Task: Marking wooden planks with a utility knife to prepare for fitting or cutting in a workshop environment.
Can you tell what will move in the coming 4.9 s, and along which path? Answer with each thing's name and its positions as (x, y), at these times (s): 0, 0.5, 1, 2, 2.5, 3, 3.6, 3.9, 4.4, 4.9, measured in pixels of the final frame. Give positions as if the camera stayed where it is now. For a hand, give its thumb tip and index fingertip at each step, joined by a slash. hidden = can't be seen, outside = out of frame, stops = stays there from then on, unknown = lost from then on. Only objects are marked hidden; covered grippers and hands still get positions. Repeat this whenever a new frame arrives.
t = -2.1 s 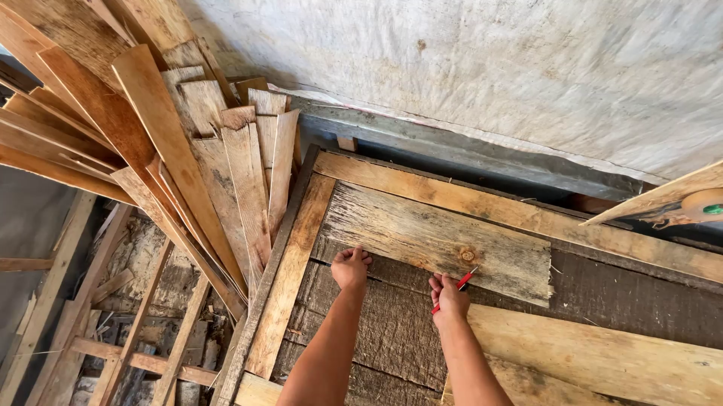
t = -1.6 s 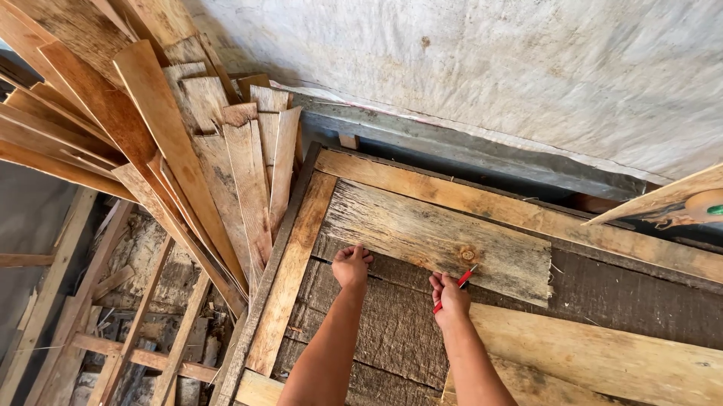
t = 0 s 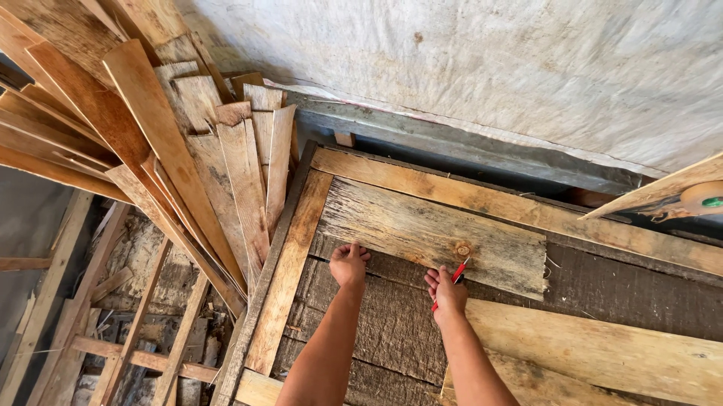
red utility knife: (455, 277) (505, 287) (540, 293) (534, 293) (527, 295) (534, 290) (547, 290) (540, 249) (519, 235) (519, 234)
left hand: (355, 240)/(355, 247) (411, 262)/(384, 223) (414, 259)/(388, 223) (448, 248)/(433, 212) (455, 252)/(444, 216) (455, 251)/(444, 216) (456, 251)/(444, 215) (456, 251)/(445, 215) (458, 251)/(445, 215) (464, 249)/(444, 203)
right hand: (443, 267)/(435, 271) (490, 282)/(486, 286) (529, 287)/(535, 280) (523, 289)/(534, 284) (518, 291)/(530, 289) (525, 290)/(534, 287) (540, 285)/(551, 286) (532, 253)/(538, 258) (516, 247)/(534, 224) (512, 247)/(531, 226)

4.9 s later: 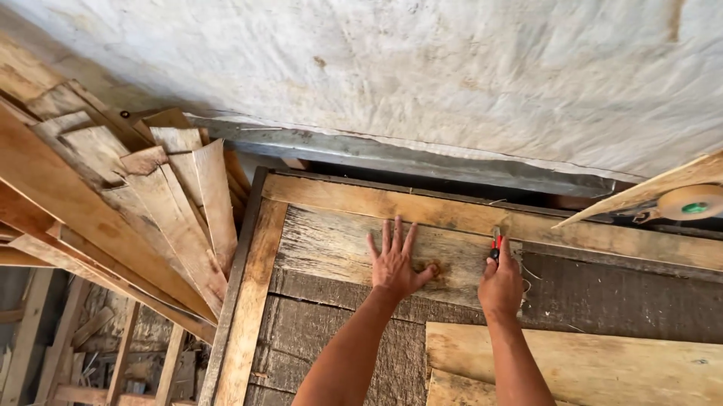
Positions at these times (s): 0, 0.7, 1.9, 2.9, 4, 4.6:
red utility knife: (496, 246) (497, 253) (535, 270) (566, 296) (518, 292) (505, 293)
left hand: (437, 268)/(413, 221) (437, 268)/(413, 218) (436, 267)/(413, 220) (435, 256)/(419, 219) (433, 259)/(416, 221) (429, 262)/(432, 236)
right hand: (490, 260)/(507, 237) (490, 264)/(511, 244) (519, 274)/(531, 270) (547, 294)/(553, 291) (508, 299)/(517, 289) (505, 308)/(516, 286)

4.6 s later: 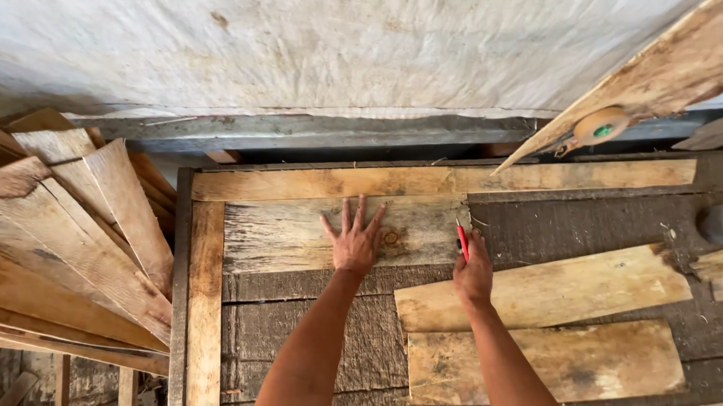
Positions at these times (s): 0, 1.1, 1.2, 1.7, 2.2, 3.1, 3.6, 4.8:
red utility knife: (462, 240) (499, 227) (500, 228) (498, 225) (494, 221) (475, 209) (469, 208) (467, 211)
left hand: (386, 229)/(384, 203) (430, 230)/(401, 199) (430, 230)/(404, 200) (427, 221)/(398, 200) (442, 219)/(423, 193) stops
right hand: (465, 254)/(471, 231) (489, 236)/(489, 223) (490, 235)/(491, 223) (487, 231)/(487, 223) (487, 231)/(482, 230) (473, 227)/(484, 201) (469, 229)/(479, 200) (463, 231)/(476, 202)

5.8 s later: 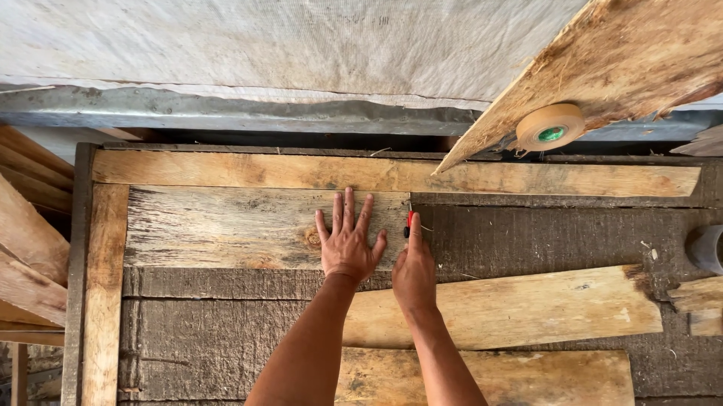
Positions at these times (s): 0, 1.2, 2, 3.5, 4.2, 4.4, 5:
red utility knife: (409, 222) (409, 240) (410, 249) (410, 275) (410, 290) (410, 294) (427, 285)
right hand: (405, 247)/(421, 213) (406, 265)/(421, 230) (406, 276)/(421, 241) (406, 303)/(422, 267) (407, 317)/(421, 281) (407, 323)/(422, 287) (422, 307)/(441, 274)

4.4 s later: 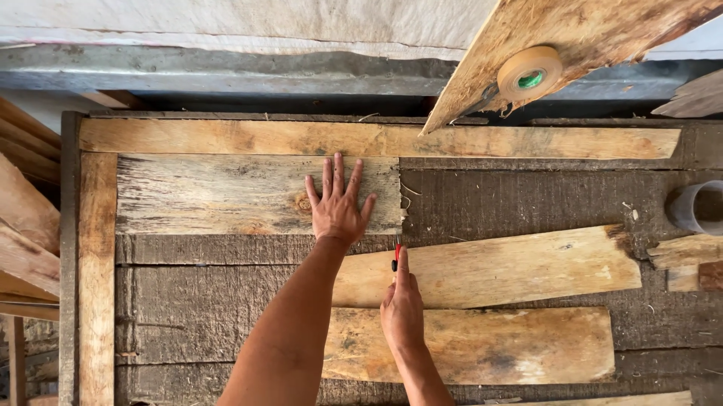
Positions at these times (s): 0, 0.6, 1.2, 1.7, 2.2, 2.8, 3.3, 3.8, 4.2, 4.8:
red utility knife: (396, 256) (413, 246) (394, 178) (393, 173) (390, 173) (390, 173) (390, 176) (389, 184) (389, 193) (390, 202)
right hand: (394, 284)/(408, 248) (408, 267)/(427, 234) (394, 203)/(406, 169) (391, 199)/(404, 165) (388, 197)/(402, 163) (385, 198)/(403, 162) (387, 202)/(401, 166) (387, 211)/(400, 175) (387, 218)/(400, 182) (386, 227)/(401, 191)

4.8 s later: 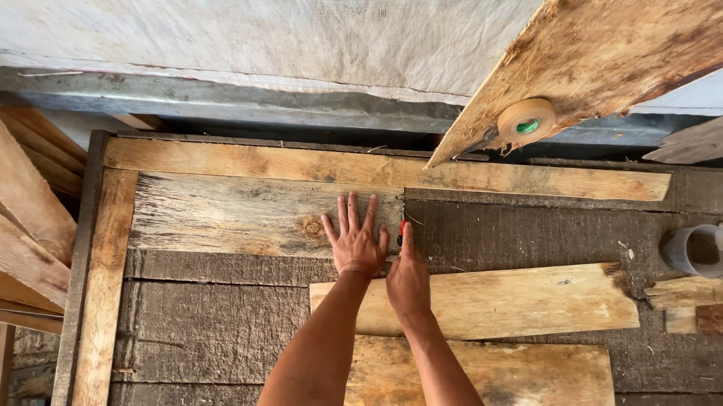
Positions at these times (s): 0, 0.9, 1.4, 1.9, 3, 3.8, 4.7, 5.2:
red utility knife: (402, 232) (401, 249) (401, 256) (400, 263) (402, 291) (406, 210) (404, 207) (403, 216)
right hand: (398, 256)/(413, 223) (396, 274)/(412, 241) (396, 285)/(411, 250) (396, 291)/(410, 258) (399, 320)/(414, 285) (404, 233)/(415, 204) (399, 231)/(415, 200) (399, 239)/(414, 206)

